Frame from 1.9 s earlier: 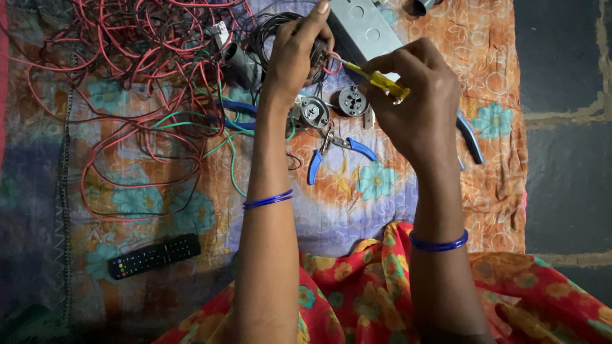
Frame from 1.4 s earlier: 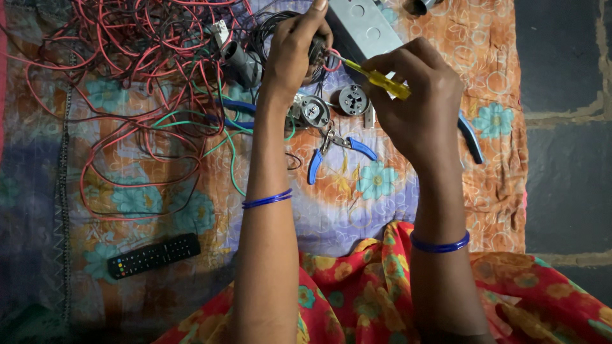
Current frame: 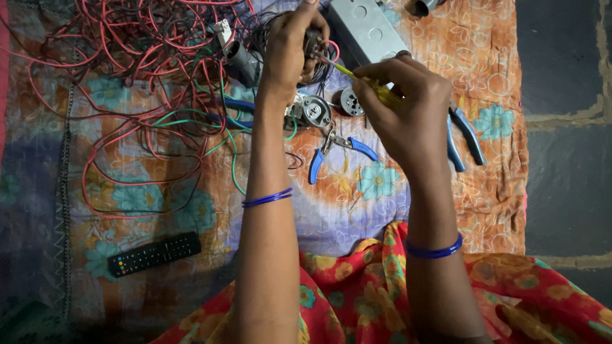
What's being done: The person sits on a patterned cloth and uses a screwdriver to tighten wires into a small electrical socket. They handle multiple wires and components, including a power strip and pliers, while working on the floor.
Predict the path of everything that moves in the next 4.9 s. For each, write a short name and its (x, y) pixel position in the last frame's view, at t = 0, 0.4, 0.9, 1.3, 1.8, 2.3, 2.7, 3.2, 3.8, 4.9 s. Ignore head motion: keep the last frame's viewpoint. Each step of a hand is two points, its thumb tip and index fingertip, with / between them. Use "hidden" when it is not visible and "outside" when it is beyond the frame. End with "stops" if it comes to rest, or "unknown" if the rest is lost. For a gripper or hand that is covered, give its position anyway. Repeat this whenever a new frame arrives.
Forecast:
yellow screwdriver: (368, 84) (368, 84) (365, 82) (356, 81) (350, 77) (363, 83) (363, 85) (356, 82) (378, 61) (372, 59)
small dark round socket insert: (313, 43) (316, 43) (312, 45) (313, 44) (313, 44) (314, 43) (314, 44) (318, 45) (330, 57) (331, 72)
left hand: outside/(320, 42) outside/(324, 42) (310, 0)/(319, 42) outside/(320, 42) outside/(321, 43) outside/(322, 42) (311, 1)/(322, 43) (315, 1)/(326, 44) (325, 15)/(339, 52) (328, 39)/(341, 67)
right hand: (358, 80)/(360, 73) (366, 85)/(364, 70) (355, 86)/(361, 74) (359, 82)/(362, 81) (355, 85)/(361, 84) (355, 83)/(363, 74) (355, 90)/(361, 74) (354, 90)/(357, 79) (348, 62)/(357, 54) (344, 69)/(355, 65)

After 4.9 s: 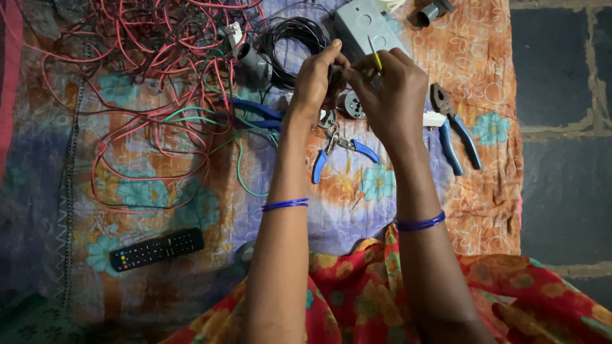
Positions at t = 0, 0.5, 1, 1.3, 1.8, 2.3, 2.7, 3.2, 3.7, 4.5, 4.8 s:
yellow screwdriver: (378, 63) (371, 67) (379, 64) (372, 65) (373, 70) (376, 72) (377, 70) (407, 61) (374, 71) (409, 86) (400, 124)
small dark round socket insert: (336, 75) (336, 73) (337, 74) (337, 74) (338, 75) (339, 77) (337, 75) (337, 73) (335, 69) (329, 85) (344, 107)
short red wire: hidden hidden hidden hidden hidden hidden hidden hidden (348, 64) (349, 81) (357, 102)
left hand: (334, 42)/(345, 70) (334, 41)/(347, 68) (335, 39)/(346, 68) (337, 41)/(348, 70) (337, 43)/(349, 71) (340, 42)/(349, 72) (337, 40)/(348, 67) (335, 41)/(347, 70) (329, 37)/(344, 64) (326, 55)/(336, 79) (337, 85)/(345, 104)
right hand: (350, 72)/(360, 68) (351, 71)/(361, 68) (353, 72)/(364, 70) (352, 74)/(357, 67) (352, 73)/(358, 66) (354, 76)/(355, 66) (351, 71)/(361, 68) (372, 66)/(376, 59) (349, 75)/(355, 65) (386, 101)/(391, 96) (389, 141)/(394, 139)

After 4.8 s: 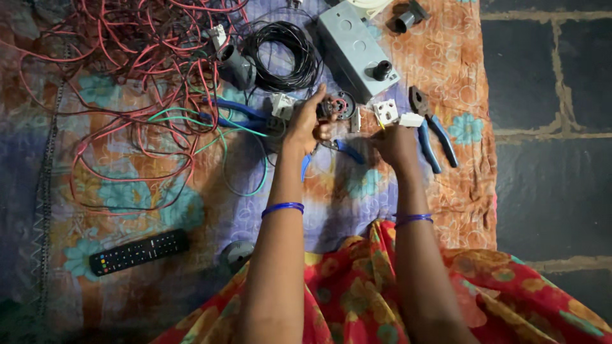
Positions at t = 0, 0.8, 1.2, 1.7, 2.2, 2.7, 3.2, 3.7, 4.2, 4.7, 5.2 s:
yellow screwdriver: (382, 125) (380, 96) (382, 94) (385, 95) (385, 99) (414, 109) (412, 106) (405, 102) (402, 102) (390, 100) (399, 103)
small dark round socket insert: (330, 107) (339, 110) (342, 109) (348, 112) (351, 115) (340, 126) hidden hidden hidden hidden hidden
short red wire: (342, 103) (347, 102) (351, 101) (358, 102) (366, 98) (367, 102) (368, 105) (369, 95) (368, 96) stops
left hand: (322, 85)/(331, 104) (338, 94)/(340, 106) (343, 92)/(346, 103) (352, 93)/(355, 101) (355, 96)/(357, 104) (346, 134)/(342, 125) (365, 110)/(358, 102) (361, 98)/(361, 103) (362, 96)/(361, 96) (356, 93)/(353, 94) (357, 93)/(359, 95)
right hand: (371, 142)/(376, 140) (349, 102)/(351, 102) (355, 98)/(357, 100) (363, 96)/(370, 95) (375, 93)/(379, 94) (391, 102)/(393, 106) (383, 100)/(383, 102) (374, 97)/(379, 98) (374, 98)/(379, 100) (363, 98)/(366, 97) (371, 95)/(369, 95)

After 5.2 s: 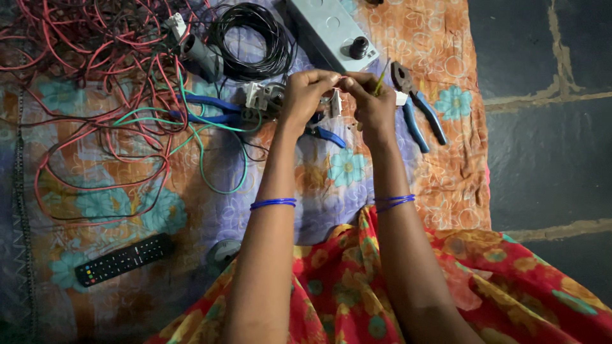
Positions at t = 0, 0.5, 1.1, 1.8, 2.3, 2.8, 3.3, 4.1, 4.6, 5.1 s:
yellow screwdriver: (379, 86) (379, 83) (378, 75) (382, 75) (381, 75) (370, 80) (372, 85) (362, 83) (370, 79) (363, 80)
short red wire: (341, 77) (343, 74) (344, 77) (347, 80) (344, 75) (339, 76) (344, 76) (313, 72) (324, 60) (317, 58)
left hand: (334, 78)/(337, 80) (340, 75)/(339, 75) (342, 74)/(336, 76) (340, 66)/(340, 84) (341, 77)/(340, 88) (328, 75)/(331, 81) (333, 76)/(338, 77) (300, 49)/(303, 49) (326, 64)/(333, 57) (320, 56)/(323, 48)
right hand: (348, 79)/(346, 79) (349, 79)/(349, 76) (350, 75)/(350, 76) (356, 71)/(357, 73) (352, 70)/(354, 70) (339, 81)/(345, 78) (340, 84)/(343, 78) (334, 83)/(330, 87) (349, 75)/(339, 78) (340, 81)/(328, 87)

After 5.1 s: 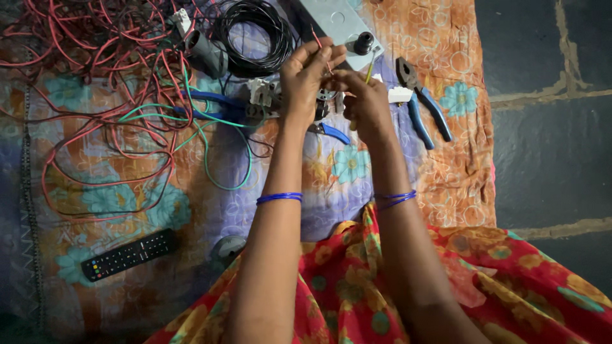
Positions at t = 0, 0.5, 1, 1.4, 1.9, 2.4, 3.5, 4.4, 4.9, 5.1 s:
yellow screwdriver: (369, 75) (360, 72) (358, 72) (356, 75) (345, 80) (365, 79) (444, 48) (432, 53) (410, 49) (395, 48)
short red wire: (322, 53) (329, 52) (325, 66) (323, 67) (321, 72) (326, 68) (392, 38) (390, 39) (370, 43) (354, 48)
black plastic socket cap: (363, 43) (363, 43) (363, 43) (363, 43) (363, 43) (363, 43) (362, 31) (377, 36) (358, 33) (344, 30)
left hand: (326, 50)/(329, 43) (330, 47)/(336, 41) (318, 38)/(324, 31) (313, 44)/(319, 42) (318, 49)/(326, 55) (324, 41)/(331, 54) (367, 46)/(365, 15) (359, 42)/(364, 16) (350, 23)/(351, 15) (341, 29)/(335, 13)
right hand: (345, 76)/(334, 82) (339, 71)/(334, 84) (341, 78)/(336, 86) (340, 81)/(331, 93) (322, 81)/(321, 81) (332, 81)/(334, 78) (408, 46)/(411, 43) (395, 44)/(397, 45) (375, 46)/(375, 48) (359, 43)/(359, 45)

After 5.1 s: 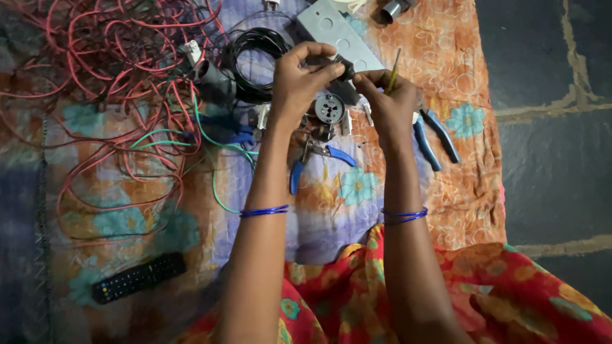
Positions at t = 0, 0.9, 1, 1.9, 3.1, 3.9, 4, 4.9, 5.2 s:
yellow screwdriver: (391, 81) (351, 90) (357, 90) (412, 91) (378, 76) (362, 86) (363, 86) (364, 80) (367, 81)
small dark round socket insert: (322, 132) (322, 132) (322, 132) hidden (298, 38) (302, 59) (302, 60) (306, 57) (305, 57)
short red wire: (353, 82) (307, 86) (313, 84) (379, 73) (329, 72) (319, 78) (319, 79) (318, 72) (320, 72)
black plastic socket cap: (342, 68) hidden hidden (225, 166) stops
left hand: (340, 67)/(334, 53) (251, 163)/(230, 161) (251, 165)/(232, 164) (325, 122)/(327, 126) (301, 47)/(297, 30) (304, 74)/(295, 50) (302, 74)/(294, 51) (305, 72)/(295, 54) (306, 71)/(297, 53)
right hand: (357, 78)/(357, 79) (323, 96)/(323, 100) (329, 94)/(329, 97) (389, 82)/(386, 87) (342, 86)/(343, 70) (331, 83)/(329, 89) (331, 83)/(330, 89) (332, 74)/(331, 84) (334, 74)/(336, 83)

